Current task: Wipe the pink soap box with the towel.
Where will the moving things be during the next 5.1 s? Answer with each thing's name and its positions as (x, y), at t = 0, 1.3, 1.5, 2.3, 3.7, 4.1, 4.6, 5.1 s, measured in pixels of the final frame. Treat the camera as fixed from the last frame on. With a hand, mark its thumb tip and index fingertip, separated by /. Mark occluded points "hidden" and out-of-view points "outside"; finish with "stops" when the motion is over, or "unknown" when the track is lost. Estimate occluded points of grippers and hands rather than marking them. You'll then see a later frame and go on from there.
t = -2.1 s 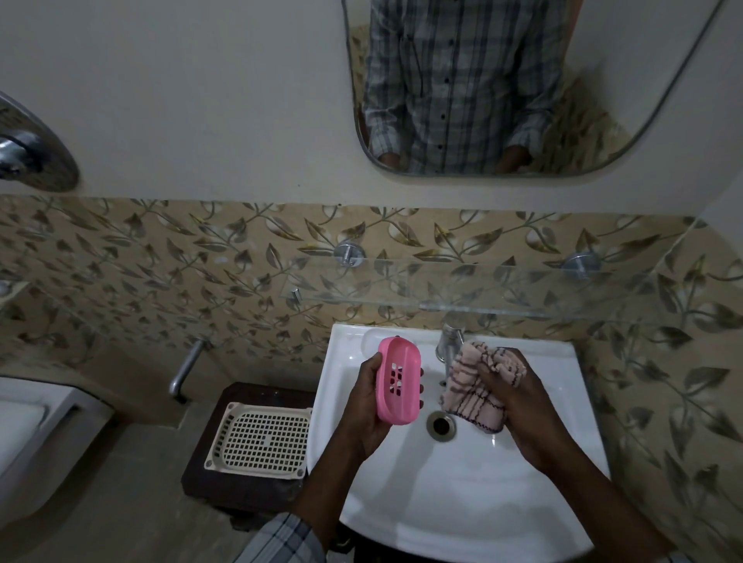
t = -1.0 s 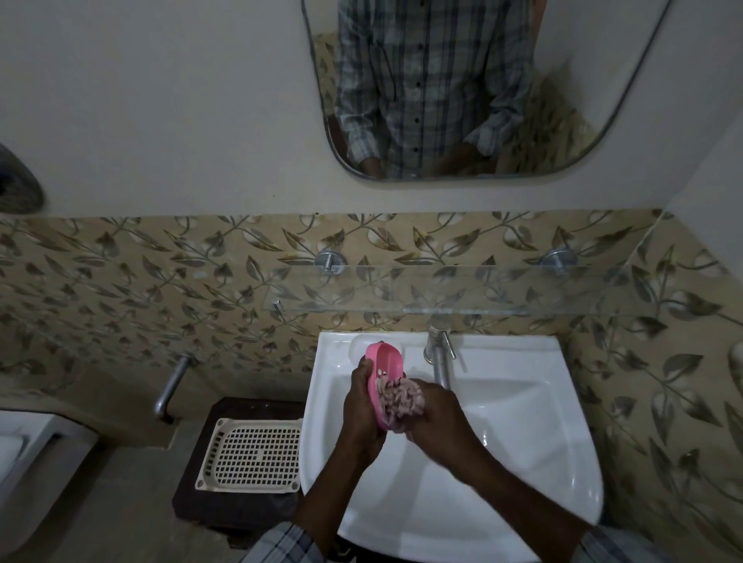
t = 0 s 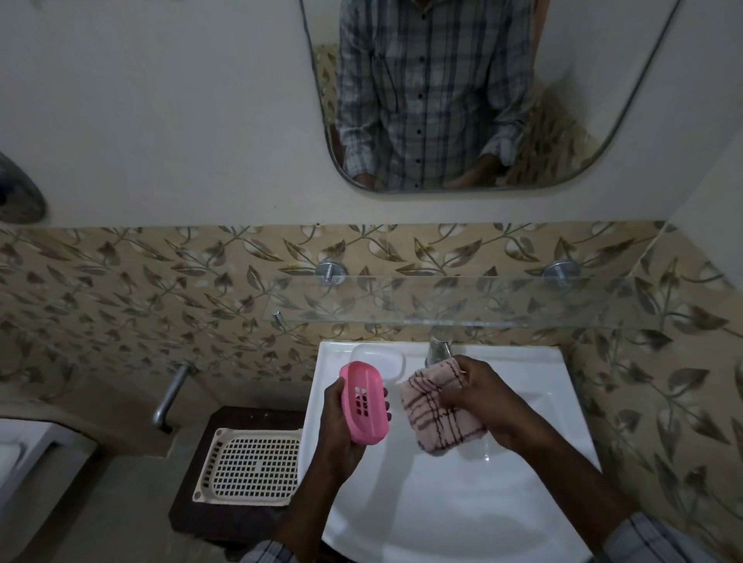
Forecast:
pink soap box: (365, 403) (374, 394) (372, 385) (376, 386) (359, 369) (369, 370) (370, 390) (377, 398)
pink checked towel: (439, 406) (430, 370) (397, 378) (397, 380) (372, 386) (373, 402) (386, 418) (388, 380)
left hand: (347, 380)/(378, 387) (348, 365)/(390, 369) (367, 365)/(398, 362) (362, 362)/(390, 355) (343, 356)/(381, 357) (353, 351)/(391, 371) (365, 356)/(397, 380) (356, 369)/(387, 372)
right hand: (440, 397)/(432, 375) (422, 379)/(429, 352) (384, 392)/(382, 358) (389, 356)/(396, 361) (354, 371)/(367, 373) (388, 415)/(365, 397) (399, 412)/(379, 403) (373, 368)/(373, 369)

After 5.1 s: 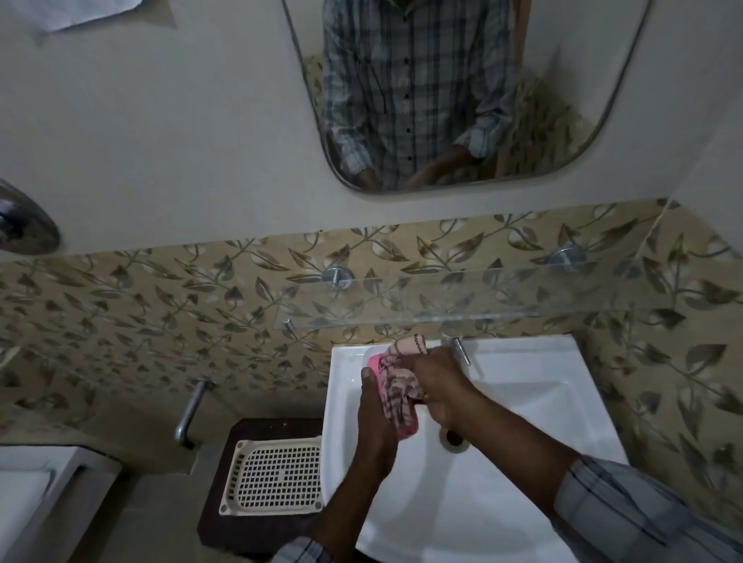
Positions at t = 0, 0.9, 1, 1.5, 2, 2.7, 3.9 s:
pink soap box: (392, 397) (380, 374) (382, 372) (389, 393) (394, 397) (389, 391) (398, 414)
pink checked towel: (402, 378) (407, 389) (409, 377) (411, 400) (414, 413) (407, 422) (393, 375)
left hand: (370, 370)/(401, 371) (372, 361)/(397, 363) (390, 359)/(399, 358) (377, 347)/(417, 380) (391, 360)/(419, 377) (365, 362)/(396, 371) (394, 384)/(401, 390)
right hand: (387, 367)/(386, 368) (398, 378)/(390, 378) (391, 368)/(389, 368) (407, 426)/(406, 394) (424, 413)/(408, 409) (423, 415)/(404, 417) (399, 381)/(381, 350)

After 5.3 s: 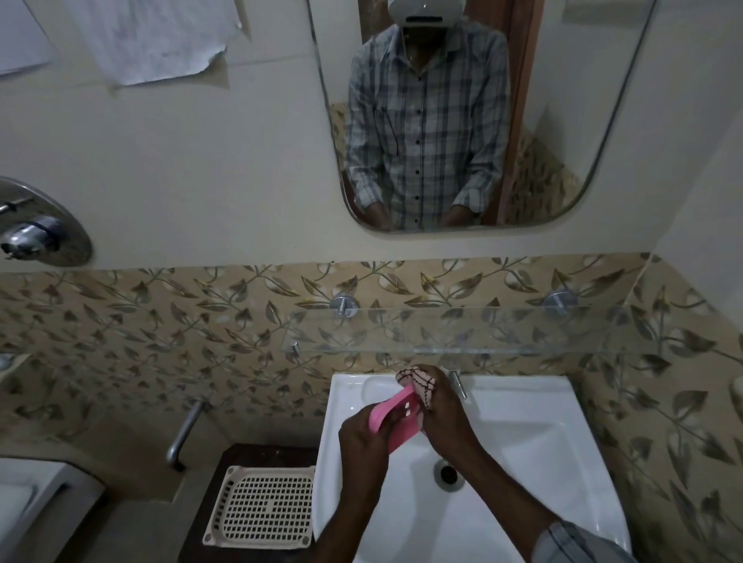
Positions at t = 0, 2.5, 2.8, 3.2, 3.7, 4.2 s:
pink checked towel: (418, 385) hidden (412, 406) (405, 407) (405, 391) (415, 455)

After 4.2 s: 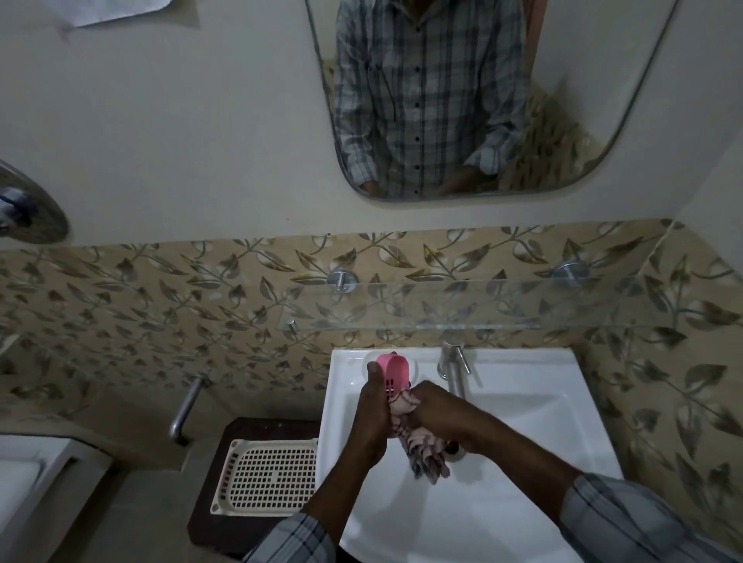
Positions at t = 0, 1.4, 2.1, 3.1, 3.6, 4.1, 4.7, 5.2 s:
pink soap box: (394, 383) (406, 403) (402, 405) (376, 388) (391, 370) (381, 396) (402, 427) (409, 417)
pink checked towel: (418, 434) (422, 374) (410, 377) (440, 379) (400, 397) (395, 420) (407, 382) (414, 377)
left hand: (372, 361)/(410, 377) (385, 370)/(418, 380) (384, 368)/(419, 375) (348, 368)/(383, 373) (368, 367)/(409, 377) (362, 366)/(396, 380) (404, 400)/(416, 402) (402, 400)/(403, 388)
right hand: (402, 418)/(392, 417) (419, 385)/(411, 355) (414, 381)/(401, 361) (438, 367)/(425, 354) (397, 414)/(379, 370) (416, 415)/(390, 405) (421, 396)/(397, 367) (435, 400)/(407, 364)

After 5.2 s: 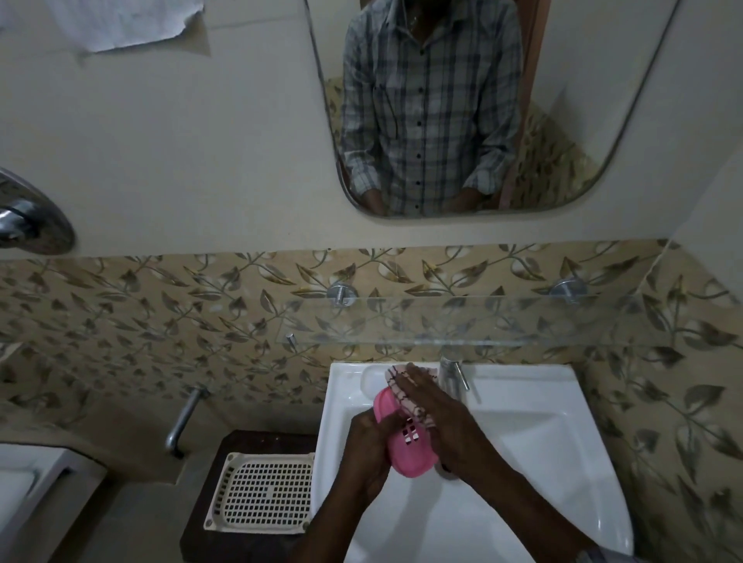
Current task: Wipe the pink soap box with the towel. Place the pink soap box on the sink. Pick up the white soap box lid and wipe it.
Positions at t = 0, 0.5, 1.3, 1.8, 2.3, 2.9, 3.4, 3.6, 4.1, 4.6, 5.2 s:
pink soap box: (406, 434) (384, 399) (407, 413) (403, 423) (515, 376) (501, 390) stops
pink checked towel: (412, 394) (413, 429) (437, 388) (424, 397) (396, 438) (390, 460) (409, 436) (415, 432) (430, 424) (456, 447) (468, 423)
white soap box lid: (380, 380) (380, 380) (380, 380) (380, 380) (380, 380) (380, 380) (380, 380) (380, 380) (380, 380) (390, 389) (408, 396)
left hand: (400, 416)/(401, 404) (386, 395)/(384, 391) (402, 398)/(411, 396) (395, 402)/(408, 406) (388, 440)/(389, 418) (384, 463)/(383, 437) (401, 441)/(374, 404) (404, 438)/(388, 406) (376, 407)/(354, 382) (374, 411)/(375, 367) (365, 412)/(411, 387)
right hand: (433, 417)/(405, 380) (422, 451)/(408, 406) (426, 389)/(435, 370) (426, 421)/(420, 420) (526, 401)/(527, 392) (510, 425)/(507, 411) (494, 423)/(500, 447) (452, 433)/(425, 467) (433, 430)/(425, 421) (457, 451)/(450, 436) (466, 424)/(461, 410)

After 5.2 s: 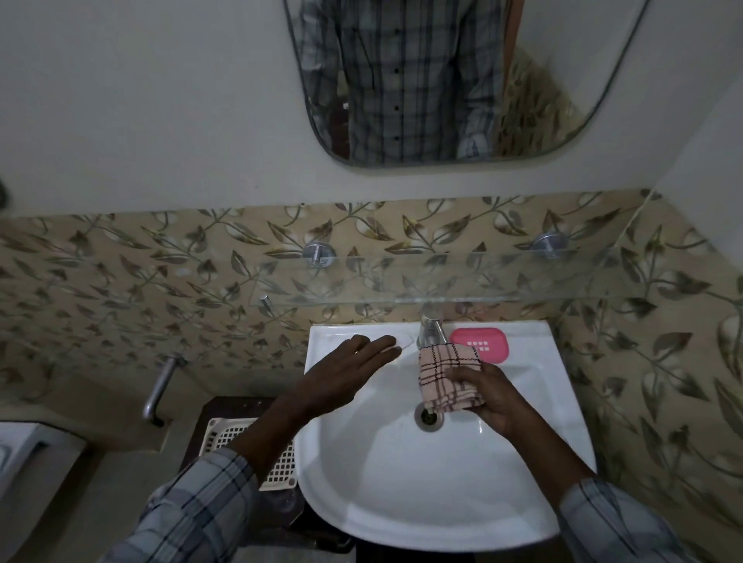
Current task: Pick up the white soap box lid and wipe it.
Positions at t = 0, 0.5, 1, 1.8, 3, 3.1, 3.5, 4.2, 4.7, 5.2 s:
pink checked towel: (448, 377) (454, 363) (456, 366) (401, 355) (407, 415) (412, 408) (400, 401) (414, 370) (418, 391) (451, 355)
white soap box lid: (389, 354) (407, 340) (399, 349) (379, 359) (390, 383) (394, 390) (389, 381) (388, 369) (394, 364) (370, 384)
left hand: (346, 372)/(392, 345) (358, 362)/(410, 345) (365, 389)/(409, 357) (371, 336)/(376, 324) (379, 345)/(407, 370) (385, 348)/(413, 371) (381, 339)/(401, 363) (354, 335)/(395, 348) (383, 334)/(406, 353) (350, 358)/(389, 368)
right hand: (446, 379)/(442, 366) (449, 368)/(443, 354) (448, 371)/(443, 356) (395, 362)/(378, 347) (416, 403)/(398, 407) (419, 401)/(403, 404) (408, 418)/(390, 409) (408, 389)/(401, 383) (398, 377)/(390, 376) (445, 336)/(444, 327)

